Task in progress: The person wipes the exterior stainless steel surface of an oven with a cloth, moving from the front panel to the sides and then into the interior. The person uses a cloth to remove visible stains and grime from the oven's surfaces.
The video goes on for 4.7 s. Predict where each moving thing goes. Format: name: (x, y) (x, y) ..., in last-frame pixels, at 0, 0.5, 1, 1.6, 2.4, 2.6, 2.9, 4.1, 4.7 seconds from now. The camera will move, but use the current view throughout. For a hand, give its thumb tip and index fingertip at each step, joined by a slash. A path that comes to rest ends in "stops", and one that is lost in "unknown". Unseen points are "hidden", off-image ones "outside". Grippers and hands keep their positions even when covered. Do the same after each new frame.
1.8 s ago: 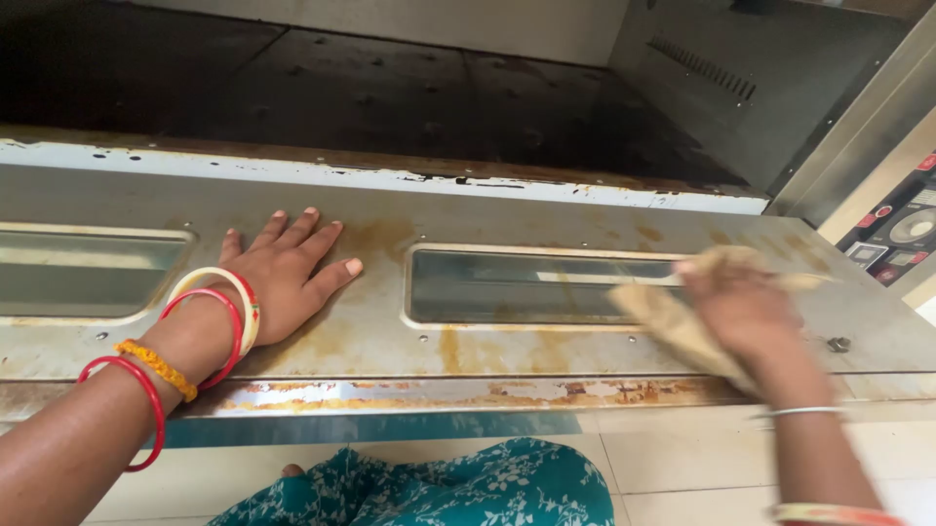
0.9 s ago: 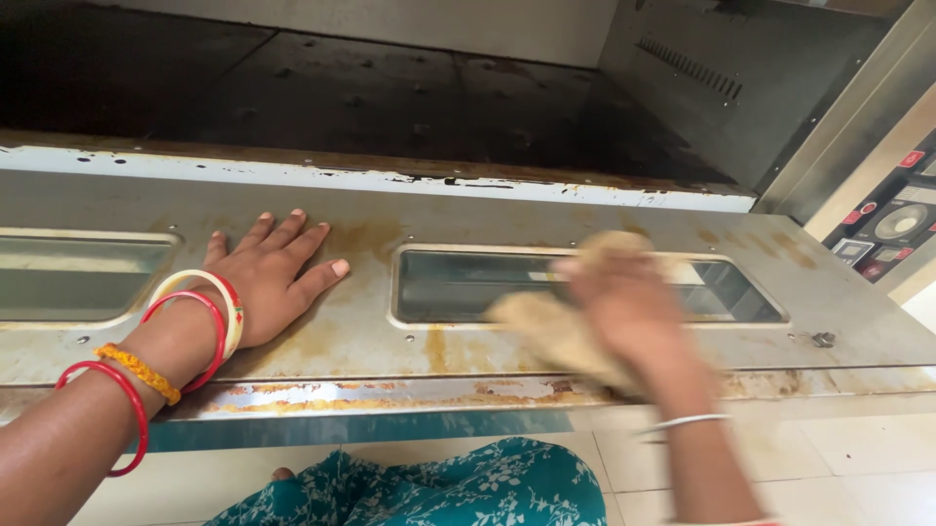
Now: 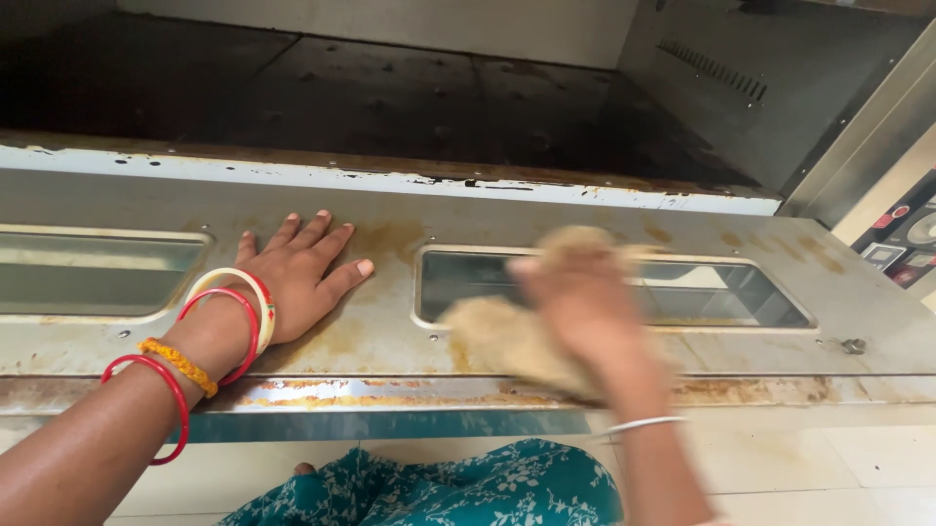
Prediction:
beige cleaning cloth: (544, 319) (662, 325) (374, 330) (130, 237) (59, 248) (283, 281) (243, 278) (114, 280) outside
left hand: (364, 268)/(344, 224) (365, 267)/(345, 225) (358, 231)/(346, 187) (122, 213)/(115, 192) (85, 213)/(35, 180) (299, 260)/(275, 219) (263, 261)/(249, 203) (146, 257)/(111, 265) outside
right hand: (515, 263)/(549, 273) (694, 291)/(680, 256) (398, 222)/(438, 195) (389, 244)/(405, 240) (372, 254)/(394, 250) (367, 261)/(390, 255) (367, 267)/(390, 260) (362, 291)/(378, 254) (358, 292)/(375, 254)

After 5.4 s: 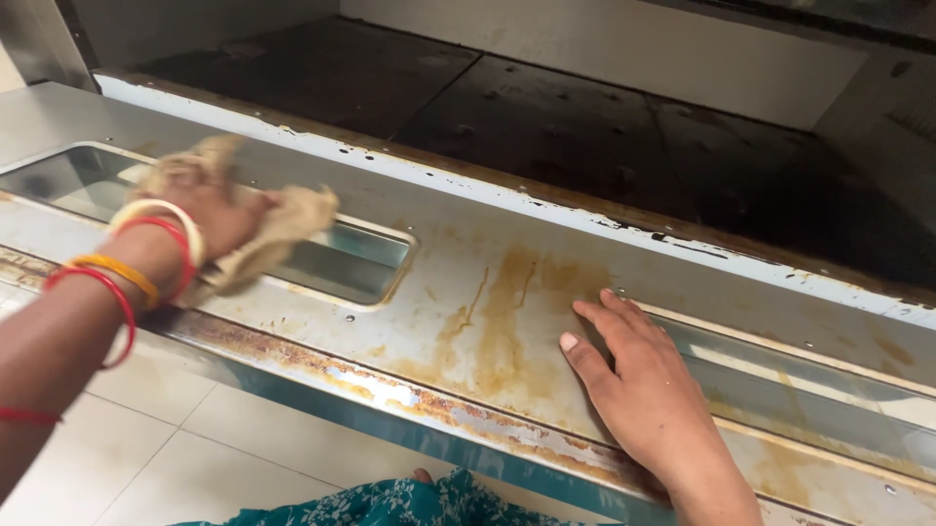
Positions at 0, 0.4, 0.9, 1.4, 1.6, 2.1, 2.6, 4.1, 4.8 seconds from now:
beige cleaning cloth: (234, 219) (458, 327) (196, 227) (350, 245) (200, 190) (431, 246) (382, 219) (180, 214) (186, 240)
left hand: (270, 193)/(225, 155) (482, 301)/(448, 234) (216, 241)/(225, 193) (372, 227)/(361, 181) (239, 194)/(233, 177) (467, 230)/(462, 183) (405, 203)/(381, 169) (216, 204)/(231, 173) (202, 214)/(193, 180)

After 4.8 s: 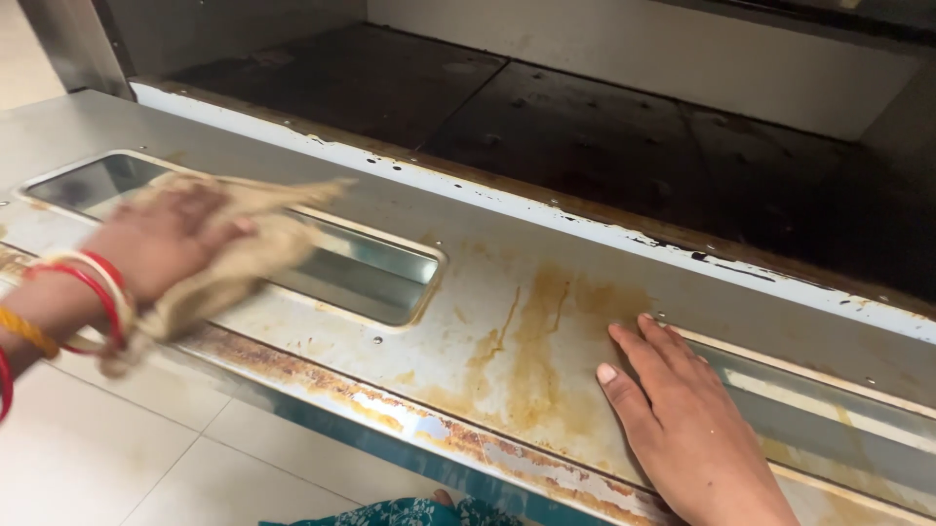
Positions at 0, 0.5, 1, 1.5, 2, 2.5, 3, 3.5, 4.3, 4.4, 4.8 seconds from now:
beige cleaning cloth: (219, 256) (453, 375) (163, 237) (387, 322) (345, 282) (242, 213) (495, 316) (381, 229) (427, 231) (503, 257) (354, 210)
left hand: (236, 231)/(228, 197) (484, 348)/(449, 279) (197, 213)/(180, 194) (415, 307)/(396, 246) (376, 265)/(334, 190) (273, 196)/(283, 153) (516, 294)/(485, 236) (410, 215)/(382, 173) (382, 183)/(395, 173) (505, 224)/(488, 189) (365, 201)/(366, 171)

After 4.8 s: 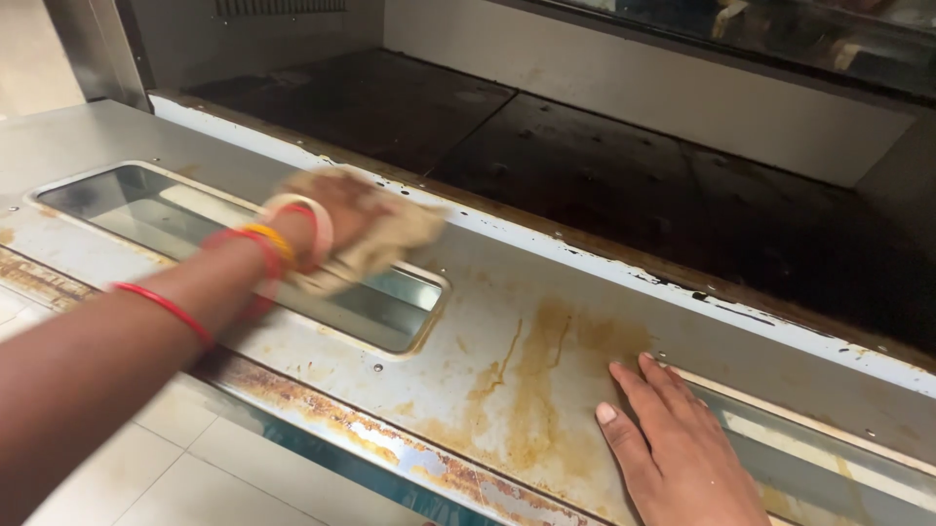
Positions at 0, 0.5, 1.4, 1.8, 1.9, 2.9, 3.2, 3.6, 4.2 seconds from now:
beige cleaning cloth: (363, 234) (471, 308) (495, 406) (277, 265) (379, 312) (522, 409) (328, 290) (440, 334) (303, 279)
left hand: (375, 226)/(377, 196) (504, 291)/(477, 244) (526, 379)/(490, 304) (323, 244)/(285, 199) (414, 293)/(393, 220) (554, 387)/(521, 311) (364, 263)/(337, 223) (475, 314)/(455, 253) (295, 166)/(297, 160)
right hand: (610, 410)/(623, 360) (610, 410)/(624, 361) (610, 402)/(620, 354) (609, 398)/(620, 354) (609, 401)/(621, 355) (612, 404)/(622, 359) (611, 404)/(623, 357) (614, 401)/(625, 355) (289, 281)/(325, 234)

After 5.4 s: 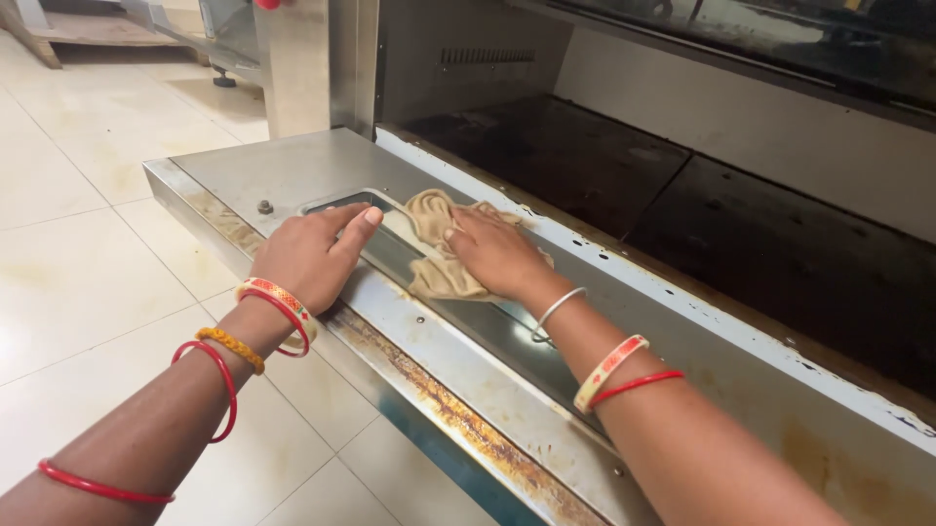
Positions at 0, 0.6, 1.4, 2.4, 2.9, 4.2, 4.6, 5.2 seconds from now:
beige cleaning cloth: (456, 248) (397, 286) (504, 289) (387, 302) (415, 238) (469, 257) (377, 300) (381, 259)
left hand: (373, 211)/(366, 209) (368, 212)/(363, 211) (380, 227)/(360, 219) (361, 218)/(352, 206) (359, 212)/(342, 195) (348, 208)/(331, 199) (343, 209)/(325, 190) (340, 204)/(322, 188)
right hand: (447, 236)/(444, 218) (389, 264)/(387, 237) (493, 278)/(501, 244) (364, 288)/(358, 258) (409, 230)/(416, 204) (455, 246)/(462, 217) (345, 286)/(333, 242) (363, 243)/(364, 210)

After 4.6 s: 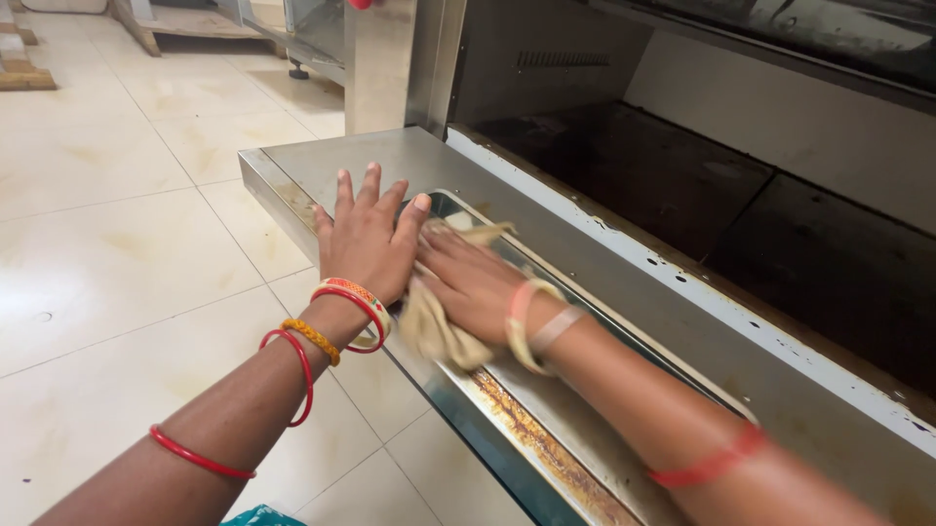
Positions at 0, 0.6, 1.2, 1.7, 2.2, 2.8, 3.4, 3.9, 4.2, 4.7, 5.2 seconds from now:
beige cleaning cloth: (446, 295) (449, 254) (495, 231) (438, 212) (425, 220) (408, 238) (456, 263) (482, 280) (493, 290) (489, 300) (487, 275)
left hand: (422, 203)/(404, 183) (421, 198)/(401, 180) (414, 196)/(399, 184) (392, 185)/(384, 172) (383, 182)/(374, 171) (387, 188)/(378, 177) (392, 199)/(386, 193) (394, 203)/(387, 197) (393, 206)/(388, 200) stops
right hand: (419, 279)/(408, 234) (434, 237)/(436, 204) (486, 223)/(496, 205) (436, 211)/(439, 187) (416, 210)/(417, 190) (394, 223)/(388, 197) (442, 255)/(438, 216) (476, 275)/(472, 236) (486, 280)/(488, 240) (495, 287)/(489, 247) (483, 270)/(483, 234)

